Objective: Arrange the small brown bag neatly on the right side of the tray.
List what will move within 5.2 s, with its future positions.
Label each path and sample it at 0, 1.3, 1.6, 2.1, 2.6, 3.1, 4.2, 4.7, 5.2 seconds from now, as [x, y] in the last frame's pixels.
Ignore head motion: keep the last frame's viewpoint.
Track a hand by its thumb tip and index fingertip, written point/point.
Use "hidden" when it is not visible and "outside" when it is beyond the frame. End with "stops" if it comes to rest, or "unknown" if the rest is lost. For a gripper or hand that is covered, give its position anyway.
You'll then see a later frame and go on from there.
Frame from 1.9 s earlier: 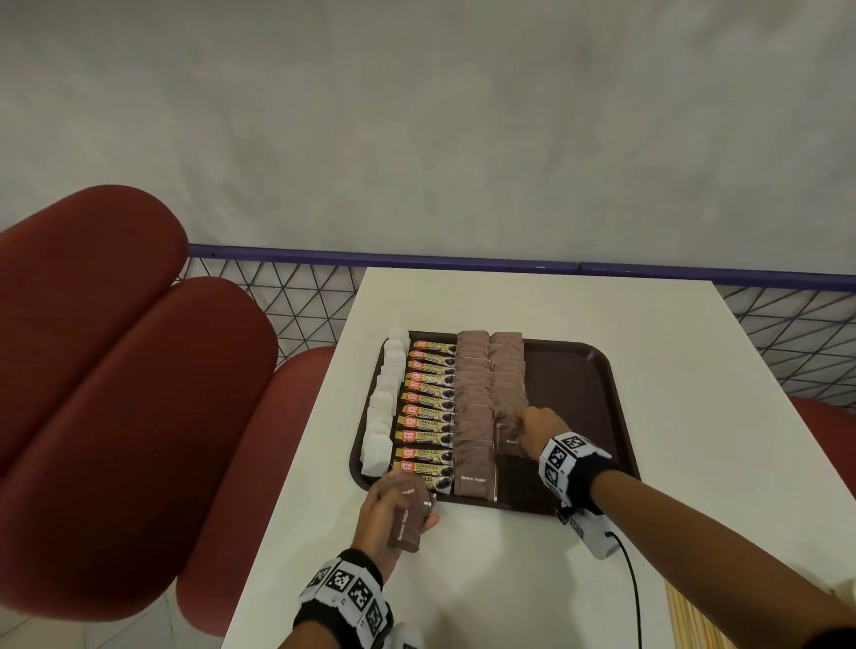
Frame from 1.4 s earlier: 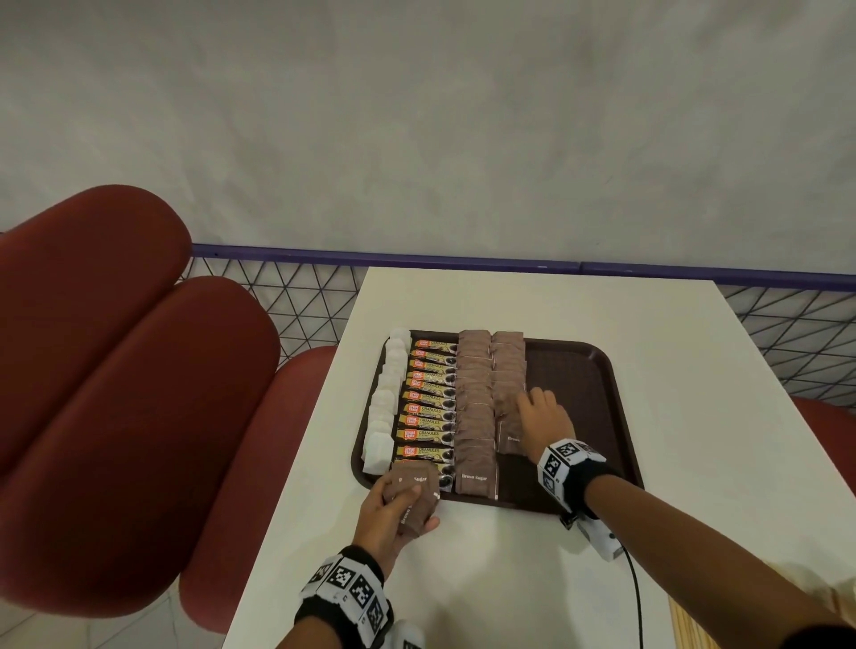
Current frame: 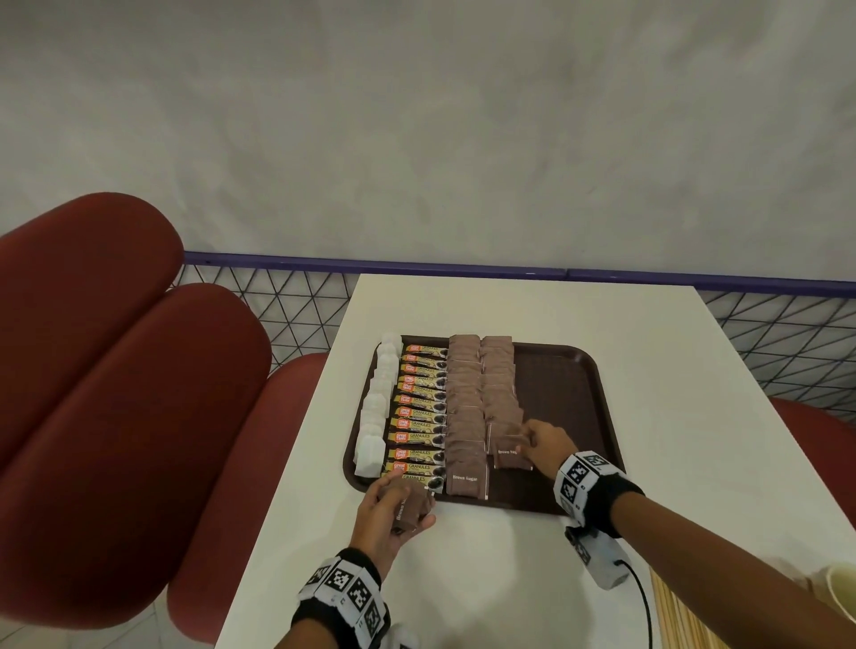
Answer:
brown sugar packet: hidden hidden hidden [422, 476] [446, 469] [513, 458] [506, 457] hidden hidden
brown sugar packet: hidden hidden hidden hidden hidden hidden hidden [497, 446] [507, 469]
left hand: [412, 489]/[407, 471] [425, 494]/[412, 470] [423, 495]/[408, 477] [417, 489]/[416, 476] [430, 491]/[422, 479] [411, 493]/[407, 474] [424, 492]/[416, 473] [405, 495]/[410, 474] [413, 488]/[407, 476]
right hand: [518, 446]/[522, 443] [486, 435]/[499, 418] [423, 496]/[425, 451] [418, 492]/[417, 461] [449, 476]/[455, 470] [525, 465]/[531, 460] [430, 495]/[435, 480] [501, 450]/[507, 449] [519, 473]/[518, 463]

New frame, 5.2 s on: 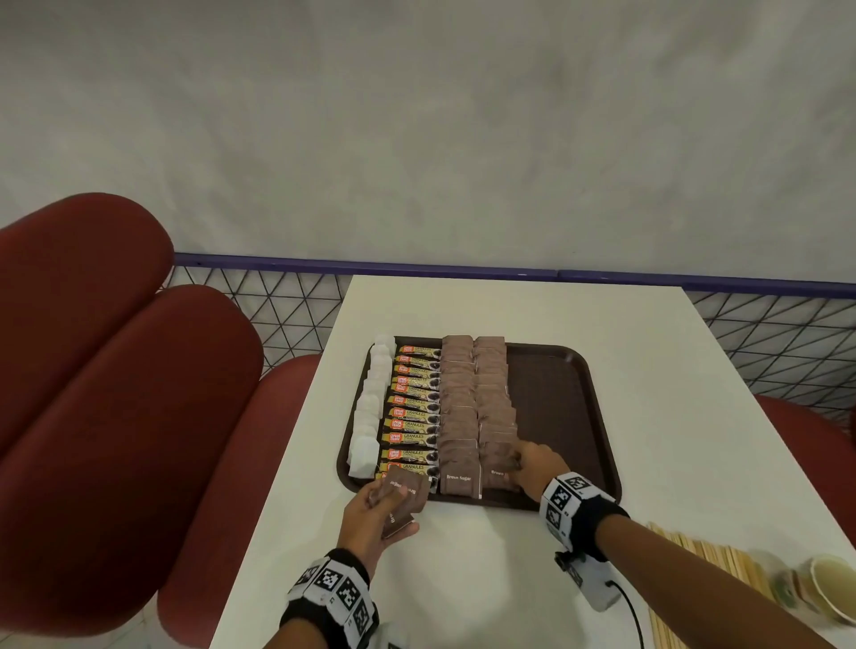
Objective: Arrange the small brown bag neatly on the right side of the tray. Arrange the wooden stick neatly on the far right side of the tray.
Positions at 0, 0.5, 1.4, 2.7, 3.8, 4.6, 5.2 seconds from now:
brown sugar packet: [500, 468] [499, 451] [503, 456] hidden hidden hidden hidden
brown sugar packet: hidden hidden [433, 483] [502, 471] hidden hidden hidden
brown sugar packet: hidden hidden hidden hidden [506, 464] [503, 482] [503, 482]
bundle of wooden stir sticks: [714, 573] [714, 573] [714, 573] [714, 573] [714, 573] [714, 573] [728, 601]
left hand: [407, 488]/[402, 476] [403, 487]/[403, 478] [400, 492]/[401, 475] [400, 497]/[392, 481] [420, 501]/[421, 482] [414, 523]/[422, 512] [536, 551]/[545, 543]
right hand: [512, 472]/[511, 462] [506, 459]/[513, 432] [439, 479]/[424, 467] [508, 466]/[522, 461] [518, 462]/[520, 456] [571, 506]/[609, 488] [637, 583]/[769, 598]

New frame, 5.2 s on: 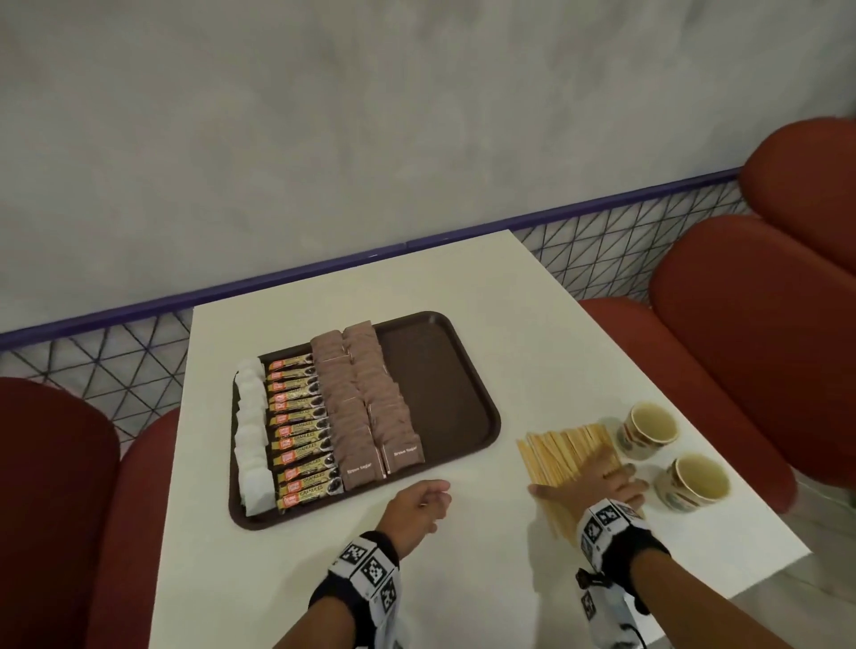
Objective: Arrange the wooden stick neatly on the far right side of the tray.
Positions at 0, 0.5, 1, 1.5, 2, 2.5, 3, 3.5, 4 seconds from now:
bundle of wooden stir sticks: [572, 468] [548, 477] [541, 484] [517, 453] [464, 363] [416, 366] [421, 382] [396, 397] [389, 402]
left hand: [443, 499]/[450, 489] [470, 493]/[466, 475] [481, 494]/[482, 472] [428, 467]/[445, 458] [407, 405]/[428, 416] [375, 377]/[404, 368] [335, 346]/[352, 343] [382, 350]/[355, 312] [388, 362]/[332, 343]
right hand: [529, 485]/[615, 450] [537, 494]/[539, 464] [524, 491]/[516, 466] [499, 466]/[499, 449] [412, 365]/[410, 352] [373, 371]/[373, 352] [388, 394]/[384, 380] [366, 414]/[369, 378] [349, 433]/[364, 360]

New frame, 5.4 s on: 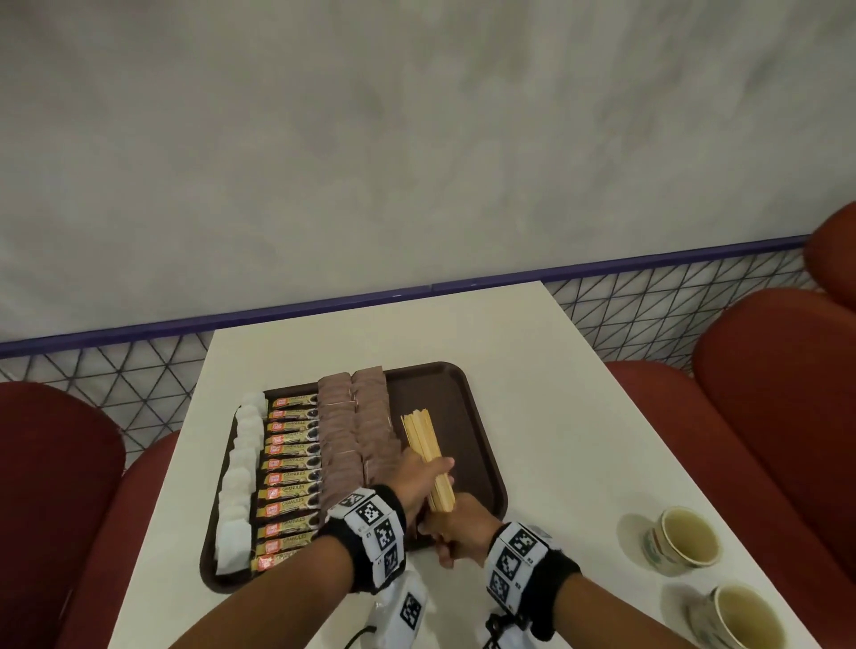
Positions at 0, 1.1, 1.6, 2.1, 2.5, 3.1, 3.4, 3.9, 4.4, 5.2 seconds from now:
bundle of wooden stir sticks: [431, 460] [460, 453] [450, 456] stops
left hand: [450, 462]/[433, 451] [462, 444]/[463, 446] [443, 437]/[429, 447] [430, 445]/[436, 448] unknown
right hand: [422, 533]/[427, 525] [478, 434]/[472, 434] [461, 436]/[451, 427] [447, 442]/[439, 434] [435, 449]/[423, 436] [463, 509]/[437, 503] [454, 527]/[424, 516] [459, 517]/[437, 503] [462, 518]/[437, 501] [477, 508]/[458, 490]

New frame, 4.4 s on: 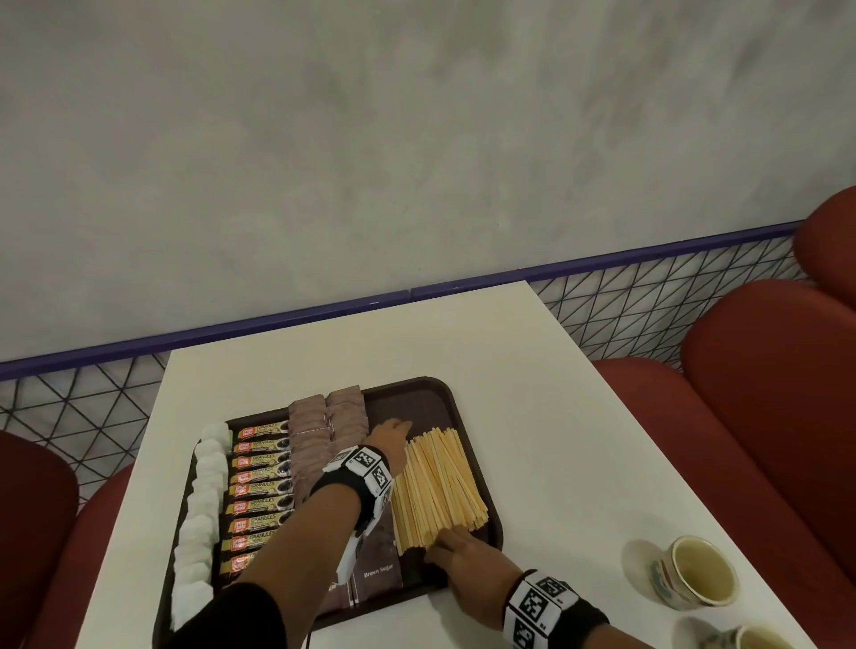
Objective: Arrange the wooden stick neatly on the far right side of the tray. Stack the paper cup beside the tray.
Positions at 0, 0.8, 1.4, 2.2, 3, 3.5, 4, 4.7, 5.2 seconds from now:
bundle of wooden stir sticks: [437, 488] [435, 489] [438, 491] [433, 490] [432, 486] [371, 403] stops
dark brown serving tray: [330, 499] [330, 499] [330, 499] [330, 499] [330, 499] [330, 499] [333, 499] [291, 417] [291, 411]
left hand: [392, 449]/[405, 420] [411, 447]/[425, 422] [428, 432]/[431, 414] [435, 430]/[434, 416] [402, 438]/[422, 419] [205, 517]/[212, 499] [157, 615]/[154, 644] [143, 519]/[152, 495] [139, 522]/[141, 486]
right hand: [454, 562]/[425, 542] [470, 549]/[447, 526] [474, 552]/[453, 527] [476, 586]/[452, 542] [455, 543]/[436, 505] [491, 487]/[490, 461] [496, 535]/[497, 504] [424, 448]/[428, 428] [416, 445]/[424, 423]

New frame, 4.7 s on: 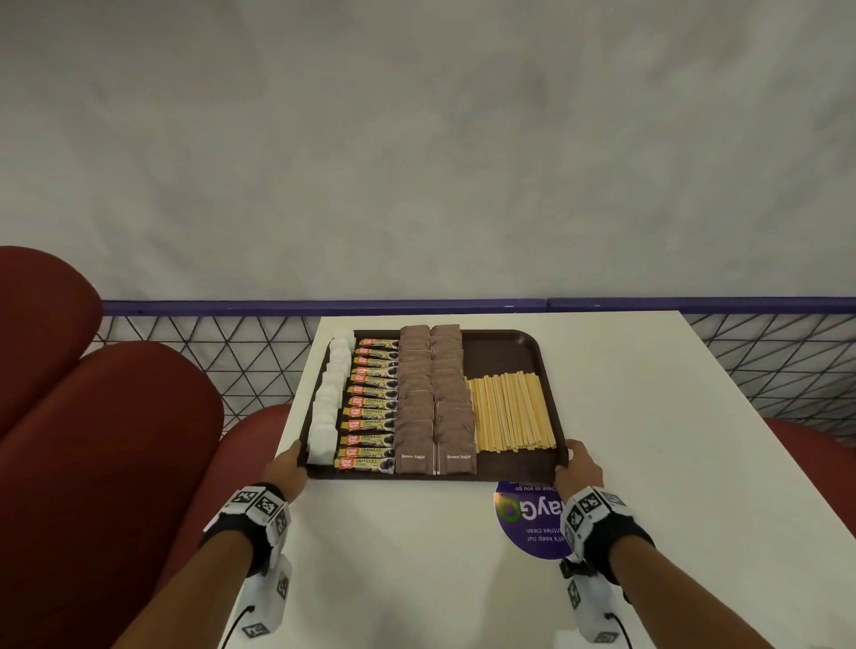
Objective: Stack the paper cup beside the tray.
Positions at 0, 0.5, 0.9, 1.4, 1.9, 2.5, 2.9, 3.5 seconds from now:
printed paper cup: outside outside outside outside outside [603, 417] [585, 408] [587, 408]
printed paper cup: outside outside outside outside outside [684, 440] [606, 372] [575, 373]
left hand: [298, 463]/[304, 444] [294, 465]/[295, 433] [370, 430]/[359, 380] outside/[852, 622] outside/[835, 645] [589, 422]/[580, 410] [574, 412]/[567, 405] [595, 429]/[571, 386]
right hand: [563, 467]/[567, 447] [555, 462]/[562, 441] [632, 502]/[667, 456] outside outside [683, 433]/[691, 411] [604, 375]/[604, 342] [576, 382]/[589, 352]

